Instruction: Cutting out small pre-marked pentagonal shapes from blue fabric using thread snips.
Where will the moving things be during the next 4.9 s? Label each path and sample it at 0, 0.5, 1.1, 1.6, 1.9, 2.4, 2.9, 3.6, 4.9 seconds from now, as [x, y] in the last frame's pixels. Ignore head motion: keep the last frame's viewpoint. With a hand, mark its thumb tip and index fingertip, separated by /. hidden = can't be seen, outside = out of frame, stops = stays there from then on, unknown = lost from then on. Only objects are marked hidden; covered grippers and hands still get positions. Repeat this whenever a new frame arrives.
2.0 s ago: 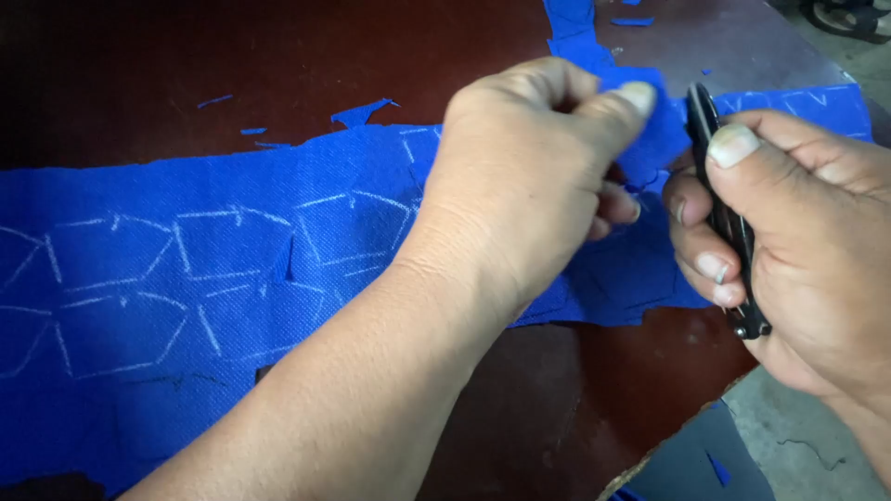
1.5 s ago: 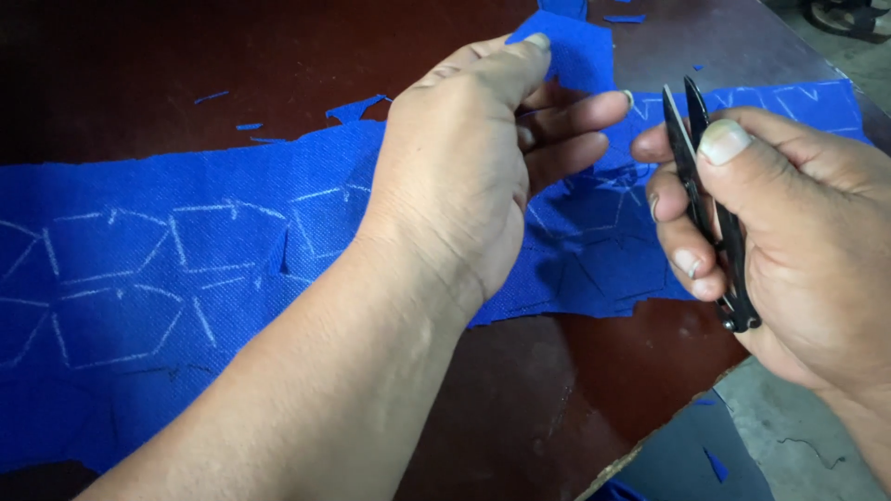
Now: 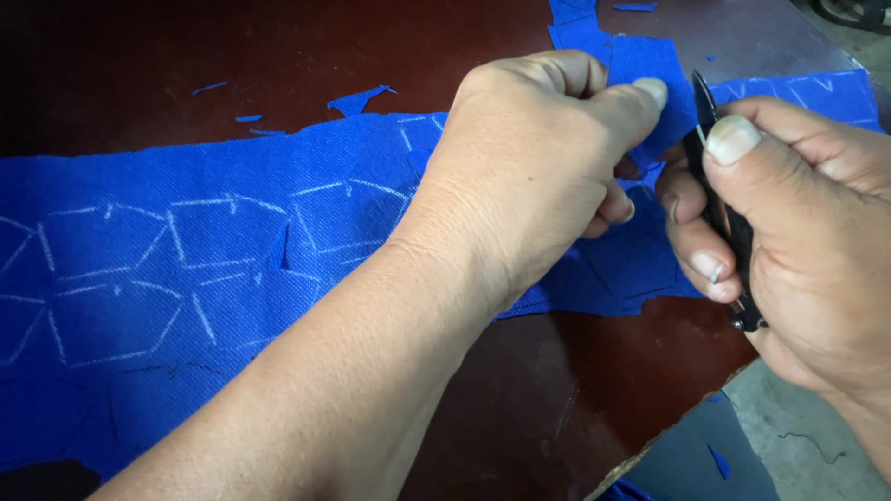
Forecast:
black thread snips: [725, 212] [723, 212] [724, 210] [728, 211] [727, 199] [725, 195] [711, 222] [622, 144] [750, 270]
small blue fabric pentagon: [653, 92] [651, 91] [651, 89] [665, 97] [641, 75] [551, 35] [386, 97] outside hidden
left hand: [657, 82]/[618, 142] [658, 80]/[629, 142] [657, 82]/[625, 139] [673, 94]/[629, 144] [647, 55]/[608, 123] outside/[591, 21] [403, 97]/[428, 107] outside [37, 483]/[20, 421]
right hand: [710, 125]/[697, 190] [708, 124]/[704, 187] [708, 124]/[694, 184] [711, 122]/[698, 177] [723, 114]/[672, 148] [730, 111]/[659, 139] [710, 136]/[643, 149] [621, 175]/[591, 147] [722, 130]/[694, 103]

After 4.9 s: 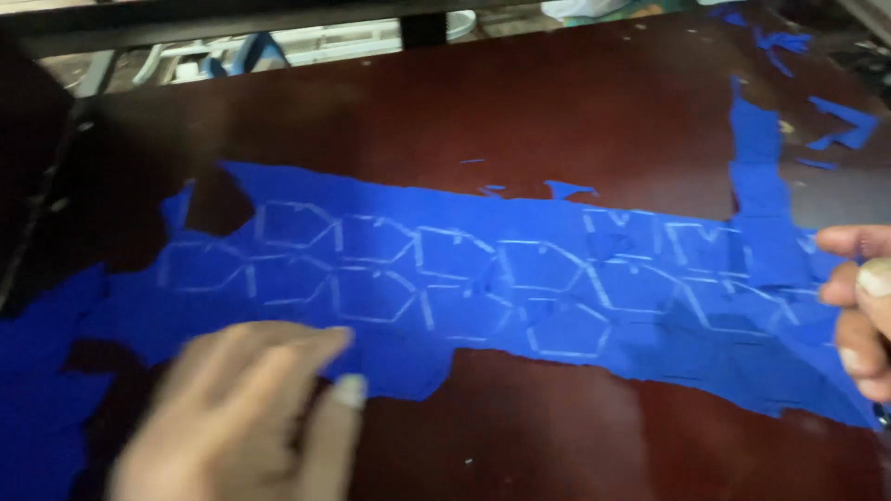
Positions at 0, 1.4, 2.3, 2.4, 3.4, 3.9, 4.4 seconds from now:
black thread snips: [883, 412] outside outside [857, 280] [878, 231] outside outside
narrow blue fabric strip: [760, 188] [760, 188] [760, 188] [760, 188] [771, 198] [804, 208] [753, 201]
left hand: [338, 374]/[336, 333] [761, 261]/[751, 228] unknown
right hand: [862, 270]/[833, 240] [842, 308]/[840, 267] [829, 292]/[839, 253] [809, 268]/[831, 245] [838, 252]/[838, 287] [882, 237]/[884, 251] [861, 239]/[803, 241]

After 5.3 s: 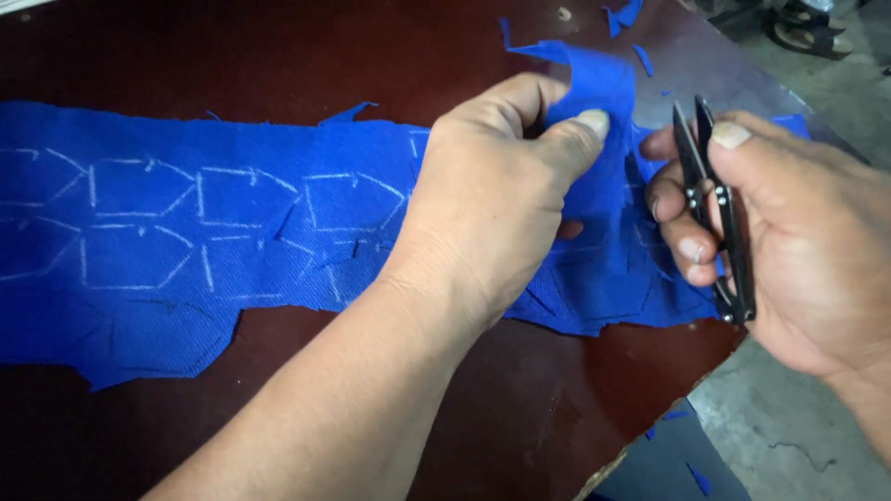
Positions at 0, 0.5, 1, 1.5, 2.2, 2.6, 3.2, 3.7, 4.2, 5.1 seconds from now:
black thread snips: [716, 209] [728, 241] [703, 249] [775, 229] [748, 231] [687, 236] [697, 232] [692, 252] [700, 247] [730, 203]
narrow blue fabric strip: [596, 118] [600, 130] [614, 136] [684, 176] [644, 136] [609, 121] [604, 110] [594, 109] [606, 133] [657, 150]
left hand: [596, 124]/[593, 143] [602, 136]/[625, 128] [613, 149]/[627, 124] [638, 152]/[635, 161] [622, 157]/[604, 167] [613, 106]/[586, 143] [622, 102]/[589, 145] [609, 135]/[610, 127] [610, 127]/[615, 147] [639, 124]/[627, 128]
right hand: [712, 135]/[653, 152] [736, 174]/[679, 151] [703, 186]/[646, 179] [731, 171]/[749, 194] [743, 147]/[706, 163] [678, 170]/[632, 181] [701, 161]/[639, 166] [694, 189]/[640, 184] [708, 181]/[646, 187] [664, 198]/[701, 147]

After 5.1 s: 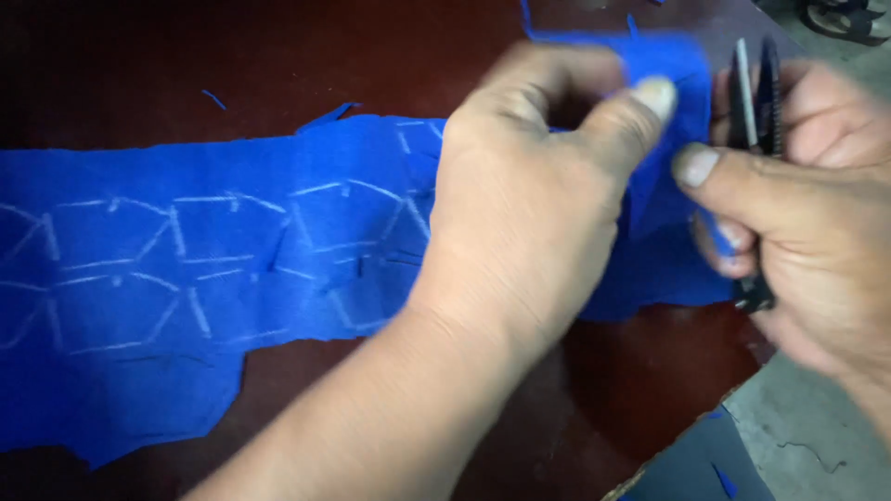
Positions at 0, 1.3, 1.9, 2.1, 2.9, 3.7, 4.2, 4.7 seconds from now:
black thread snips: [753, 160] [750, 204] [752, 209] [752, 212] [729, 216] [719, 219] [717, 214] [715, 208]
narrow blue fabric strip: [668, 111] [682, 93] [661, 110] [657, 95] [660, 105] [655, 108] [666, 112] [651, 103]
left hand: [655, 87]/[638, 92] [627, 102]/[633, 124] [614, 131]/[614, 122] [625, 111]/[609, 134] [632, 92]/[618, 120] [630, 106]/[629, 118] [639, 108]/[635, 118] [633, 81]/[628, 99]
right hand: [679, 163]/[714, 102] [761, 134]/[702, 145] [753, 139]/[688, 140] [761, 131]/[691, 137] [741, 127]/[684, 173] [725, 129]/[674, 193] [721, 127]/[715, 204] [717, 122]/[688, 185]

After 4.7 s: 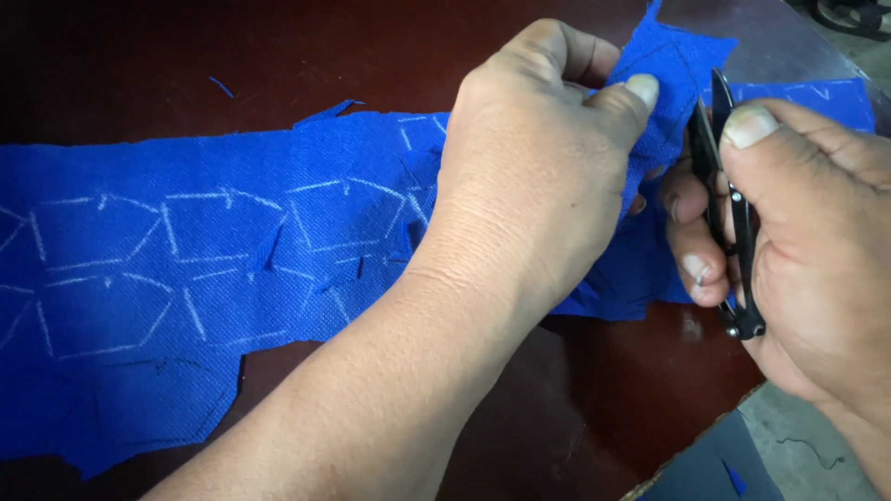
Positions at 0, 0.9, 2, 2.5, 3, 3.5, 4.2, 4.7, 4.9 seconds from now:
narrow blue fabric strip: [664, 97] [671, 100] [670, 101] [677, 99] [675, 100] [680, 110] [680, 129] [683, 131] [684, 135]
left hand: [647, 75]/[639, 93] [655, 88]/[644, 100] [656, 85]/[640, 102] [659, 93]/[647, 100] [657, 94]/[639, 100] [668, 110]/[656, 115] [669, 113]/[647, 115] [669, 125]/[657, 124] [672, 129]/[656, 119]
right hand: [731, 117]/[699, 182] [726, 115]/[717, 190] [723, 121]/[697, 175] [724, 117]/[699, 172] [719, 119]/[694, 172] [719, 121]/[704, 178] [717, 115]/[714, 178] [720, 115]/[719, 193] [720, 117]/[728, 189]

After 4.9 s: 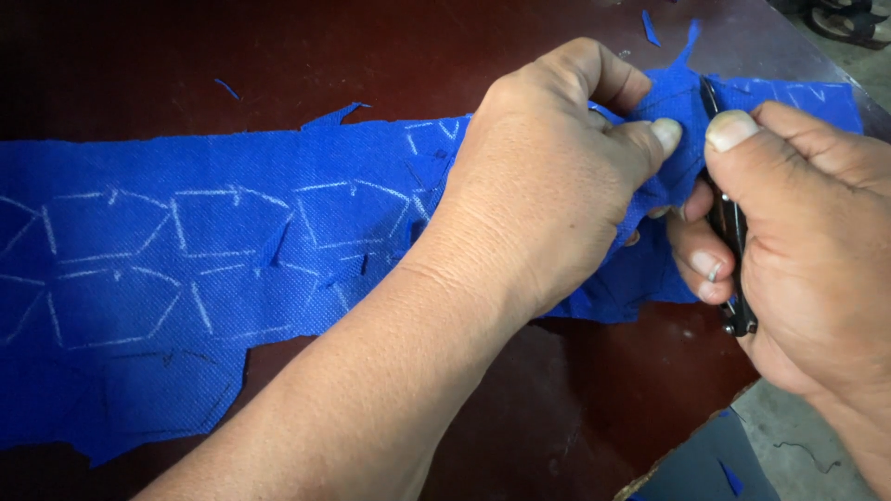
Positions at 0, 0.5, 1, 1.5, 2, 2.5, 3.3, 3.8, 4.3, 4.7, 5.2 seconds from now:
black thread snips: [725, 209] [750, 192] [804, 205] [828, 197] [734, 214] [754, 216] [741, 220] [739, 223] [743, 225] [739, 223] [747, 223]
narrow blue fabric strip: [679, 142] [698, 139] [709, 157] [716, 96] [645, 59] [626, 56] [604, 39] [595, 50] [603, 53] [609, 56] [614, 60]
left hand: [668, 136]/[652, 127] [688, 144]/[670, 155] [584, 136]/[606, 59] [819, 171]/[743, 210] [671, 71]/[604, 131] [651, 72]/[603, 103] [680, 56]/[593, 119] [669, 68]/[602, 118] [674, 75]/[605, 127] [672, 85]/[611, 128] [684, 92]/[614, 133]
right hand: [714, 126]/[721, 194] [801, 75]/[704, 148] [754, 153]/[790, 137] [802, 119]/[748, 157] [754, 158]/[687, 174] [789, 142]/[690, 155] [759, 133]/[672, 151] [760, 128]/[663, 159] [761, 136]/[677, 169] [752, 133]/[670, 167] [766, 132]/[676, 169]

